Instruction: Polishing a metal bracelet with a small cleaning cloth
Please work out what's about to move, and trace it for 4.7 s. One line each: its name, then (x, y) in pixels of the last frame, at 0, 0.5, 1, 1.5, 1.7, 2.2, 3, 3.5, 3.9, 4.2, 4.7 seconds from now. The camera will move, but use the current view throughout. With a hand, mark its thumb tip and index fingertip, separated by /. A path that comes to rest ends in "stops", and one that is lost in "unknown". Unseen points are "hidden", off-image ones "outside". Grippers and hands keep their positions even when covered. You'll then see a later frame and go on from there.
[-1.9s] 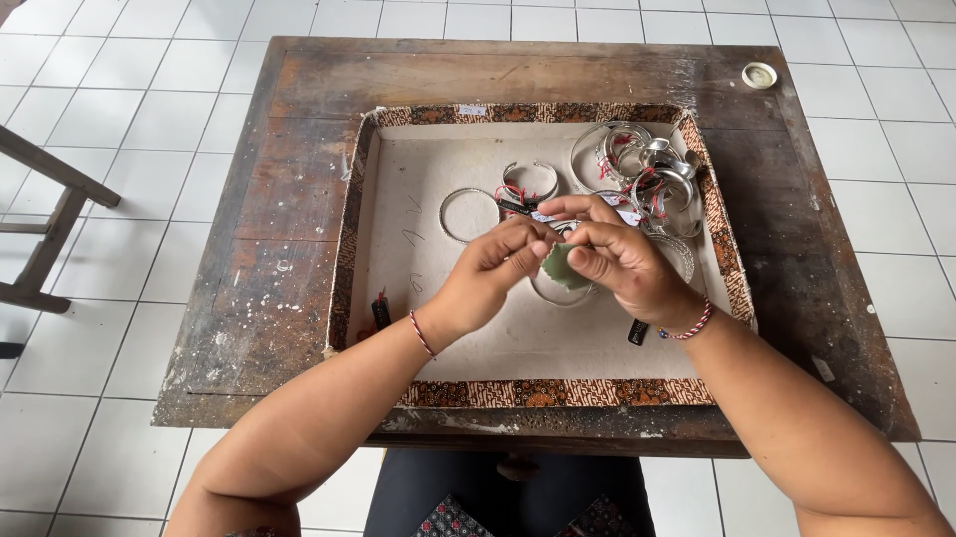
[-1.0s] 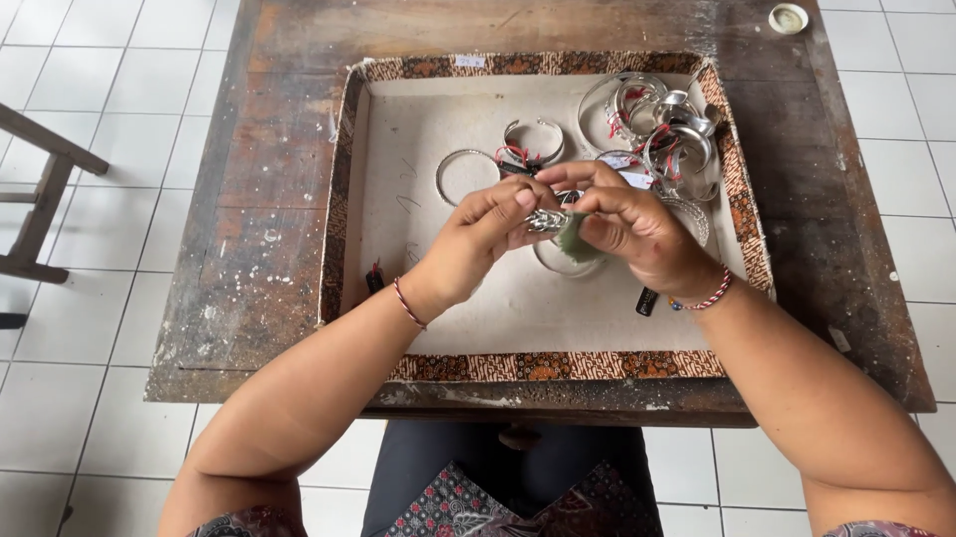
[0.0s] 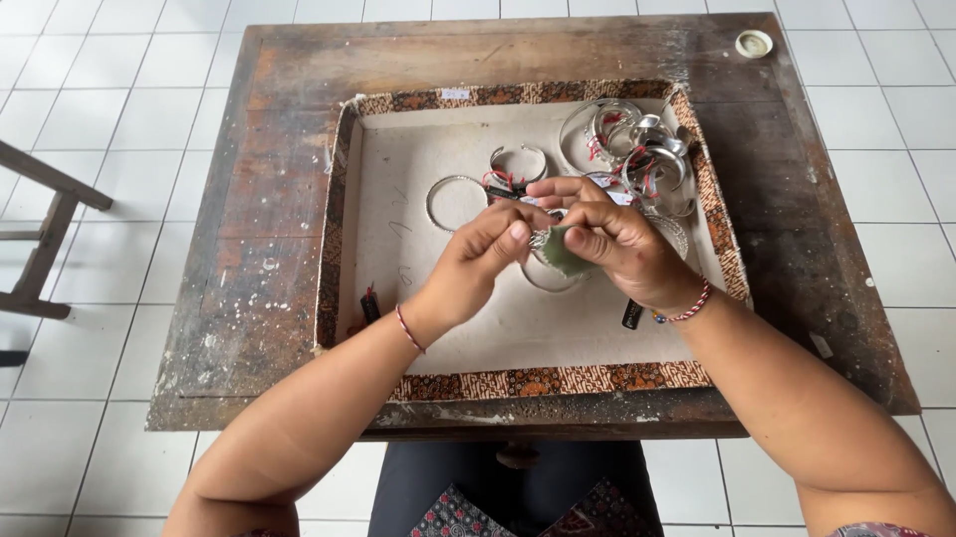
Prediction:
small green cleaning cloth: (565, 251) (546, 268) (546, 266) (556, 259) (549, 270) (562, 257) (552, 264) (605, 191) (608, 189) (592, 207) (560, 243)
braided silver bracelet: (541, 237) (540, 233) (539, 227) (541, 227) (541, 234) (541, 233) (534, 245) (579, 203) (583, 201) (581, 168) (543, 211)
open silver cuff with red string: (518, 166) (518, 166) (518, 166) (518, 166) (518, 166) (518, 166) (518, 166) (518, 166) (560, 194) (574, 193) (599, 192)
left hand: (525, 226)/(524, 259) (542, 235)/(534, 253) (538, 232)/(531, 258) (531, 218)/(531, 250) (546, 233)/(536, 256) (534, 230)/(550, 233) (533, 220)/(549, 218) (518, 207)/(478, 151) (591, 247)/(553, 192) (534, 204)/(544, 152) (532, 191)/(554, 180)
right hand: (568, 230)/(563, 253) (548, 250)/(550, 263) (547, 248)/(553, 265) (551, 244)/(559, 261) (544, 256)/(553, 270) (559, 230)/(575, 262) (548, 251)/(562, 262) (619, 164)/(615, 189) (621, 164)/(618, 191) (586, 188)/(581, 197) (545, 238)/(559, 249)

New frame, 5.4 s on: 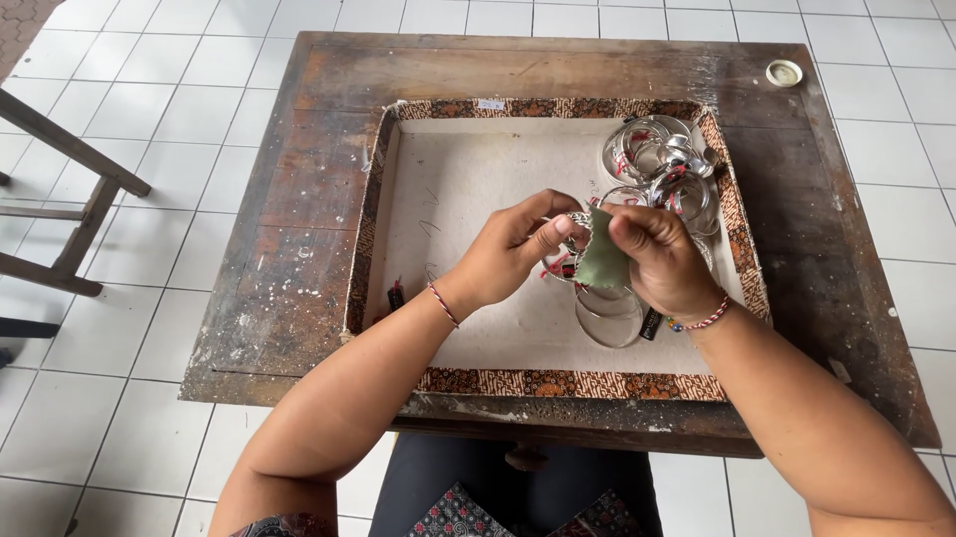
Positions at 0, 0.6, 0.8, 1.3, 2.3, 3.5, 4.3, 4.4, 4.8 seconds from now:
braided silver bracelet: (578, 228) (574, 229) (553, 222) (553, 219) (566, 200) (562, 209) (571, 202) (574, 211) (577, 221)
left hand: (570, 216)/(581, 211) (567, 216)/(575, 213) (570, 225)/(575, 211) (570, 222)/(575, 203) (548, 205)/(559, 196) (551, 214)/(556, 207) (579, 261)/(582, 170) (592, 278)/(587, 174) (579, 271)/(598, 182)
right hand: (606, 220)/(606, 250) (596, 224)/(600, 254) (583, 235)/(598, 246) (584, 231)/(596, 244) (585, 213)/(584, 208) (581, 217)/(575, 227) (600, 215)/(598, 232) (604, 208)/(598, 229) (590, 210)/(586, 239)

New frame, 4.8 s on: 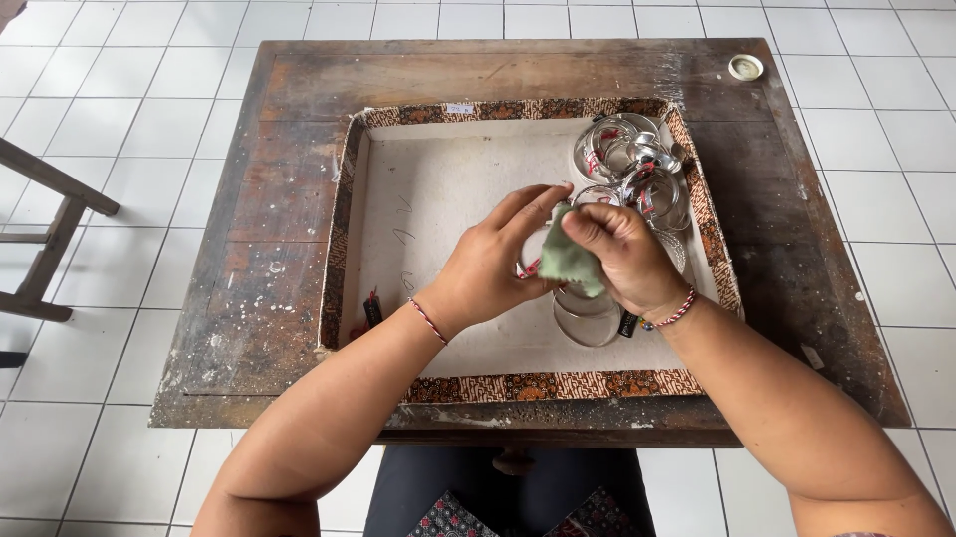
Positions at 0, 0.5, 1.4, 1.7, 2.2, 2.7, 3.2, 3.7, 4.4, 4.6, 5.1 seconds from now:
small green cleaning cloth: (569, 252) (578, 247) (564, 252) (564, 245) (546, 253) (603, 210) (558, 233) (558, 266) (557, 236) (561, 249) (560, 238)
braided silver bracelet: (550, 224) (550, 215) (551, 267) (549, 264) (574, 255) (564, 235) (563, 239) (545, 279) (568, 248) (550, 266) (572, 252)
left hand: (555, 274)/(567, 184) (558, 262)/(542, 160) (549, 233)/(581, 239) (550, 233)/(574, 243) (577, 293)/(577, 206) (577, 282)/(563, 186) (568, 266)/(570, 208) (555, 233)/(584, 273) (573, 276)/(576, 220) (557, 246)/(572, 236) (584, 297)/(579, 213)
right hand: (561, 212)/(560, 241) (571, 228)/(563, 220) (562, 228)/(578, 229) (564, 225)/(588, 222) (548, 237)/(554, 231) (598, 203)/(609, 204) (575, 218)/(585, 222) (550, 245)/(559, 243) (565, 226)/(582, 227) (566, 231)/(581, 235) (573, 223)/(585, 223)

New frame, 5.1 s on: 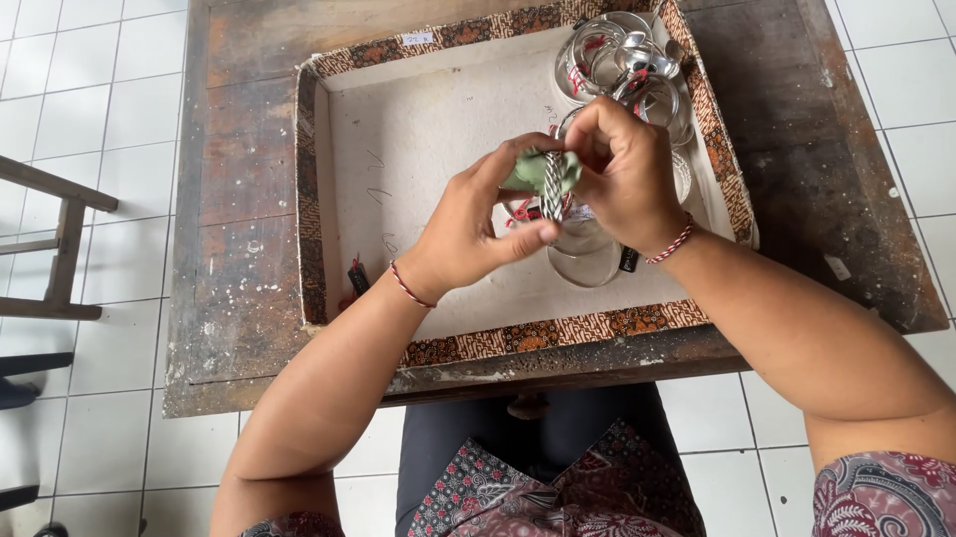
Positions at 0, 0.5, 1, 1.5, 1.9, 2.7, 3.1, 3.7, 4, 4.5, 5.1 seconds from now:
small green cleaning cloth: (539, 172) (543, 169) (549, 187) (560, 147) (550, 172) (540, 172) (585, 141) (575, 143) (573, 147) (538, 154) (550, 199)
braided silver bracelet: (553, 186) (543, 182) (523, 205) (555, 187) (525, 197) (546, 182) (557, 194) (513, 149) (544, 175) (547, 176) (520, 215)
left hand: (567, 236)/(554, 141) (551, 220)/(552, 138) (522, 169)/(551, 163) (563, 227)/(554, 128) (520, 174)/(552, 154) (555, 221)/(552, 139) (557, 231)/(571, 142) (532, 206)/(505, 93) (558, 229)/(537, 117) (561, 225)/(544, 128) (520, 171)/(554, 190)
right hand: (553, 153)/(564, 151) (546, 152)/(564, 147) (550, 159)/(559, 165) (551, 138)/(567, 138) (551, 148)/(564, 156) (548, 155)/(562, 161) (582, 165)/(570, 143) (563, 145)/(574, 134) (546, 158)/(555, 141) (547, 148)/(560, 131) (538, 171)/(549, 173)

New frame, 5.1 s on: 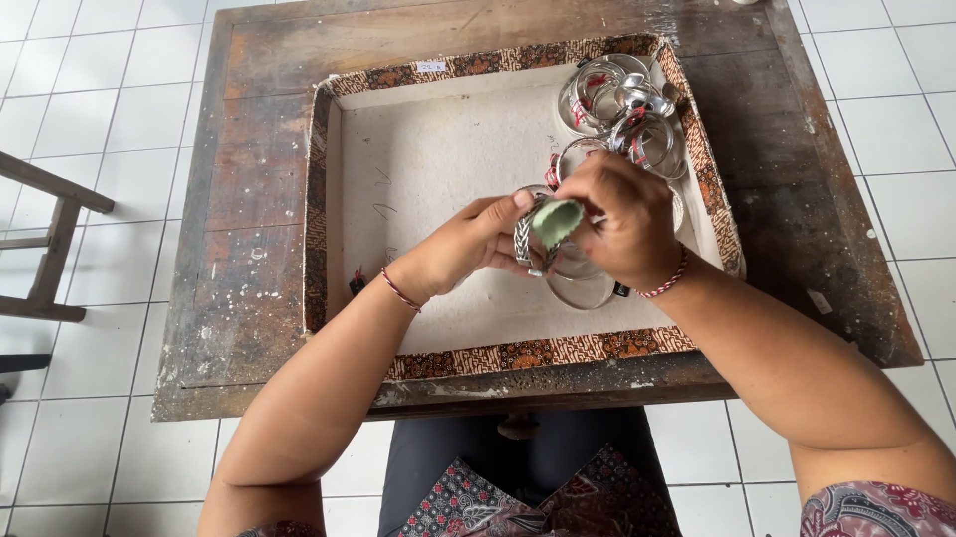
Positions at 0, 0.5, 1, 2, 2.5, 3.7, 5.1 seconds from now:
small green cleaning cloth: (556, 222) (549, 205) (586, 175) (553, 232) (571, 185) (556, 222) (557, 188)
braided silver bracelet: (526, 236) (553, 213) (566, 219) (526, 239) (564, 220) (524, 238) (545, 203)
left hand: (530, 194)/(558, 215) (561, 254)/(559, 175) (571, 254)/(581, 174) (536, 197)/(560, 210) (574, 261)/(568, 166) (533, 189)/(563, 208) (549, 224)/(551, 180)
right hand: (546, 196)/(556, 197) (554, 187)/(565, 186) (571, 203)/(552, 173) (545, 208)/(556, 210) (586, 197)/(567, 177) (540, 209)/(540, 198) (553, 182)/(566, 176)

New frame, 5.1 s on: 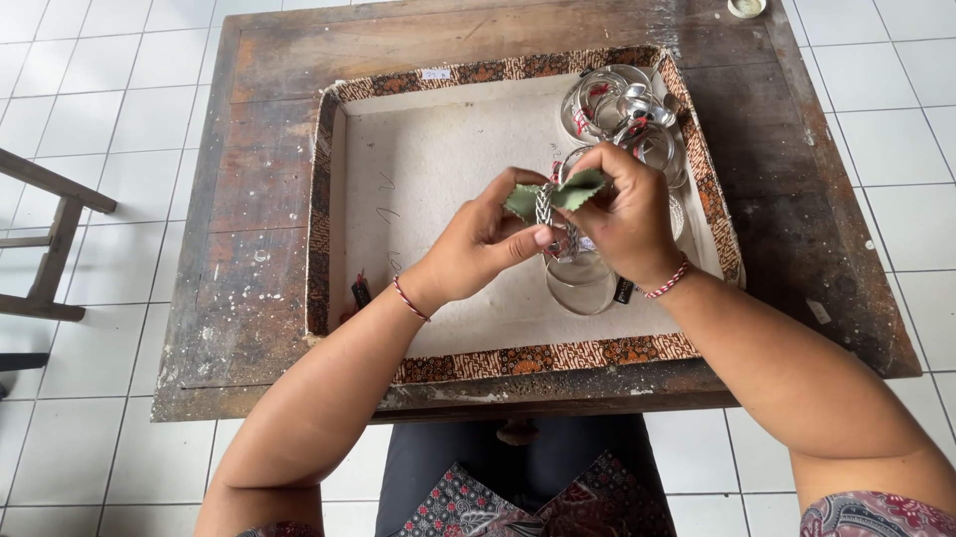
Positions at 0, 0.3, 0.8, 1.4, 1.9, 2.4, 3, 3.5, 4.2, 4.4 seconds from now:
small green cleaning cloth: (556, 195) (554, 190) (539, 217) (533, 209) (563, 203) (564, 248) (543, 210) (543, 227) (552, 208) (562, 210)
braided silver bracelet: (544, 210) (551, 219) (571, 221) (552, 217) (544, 235) (536, 263) (559, 236) (568, 233) (547, 222) (543, 236)
left hand: (548, 232)/(550, 188) (563, 267)/(544, 176) (573, 257)/(565, 167) (564, 270)/(553, 171) (537, 229)/(563, 206) (544, 236)/(564, 249) (576, 283)/(562, 188) (575, 270)/(568, 190) (549, 247)/(555, 197) (540, 220)/(557, 216)
right hand: (552, 190)/(565, 184) (552, 192)/(571, 184) (541, 207)/(535, 188) (539, 195)/(556, 217) (541, 202)/(571, 188) (541, 253)/(553, 222) (559, 212)/(555, 188) (545, 201)/(547, 191) (543, 197)/(572, 196) (549, 196)/(573, 196)

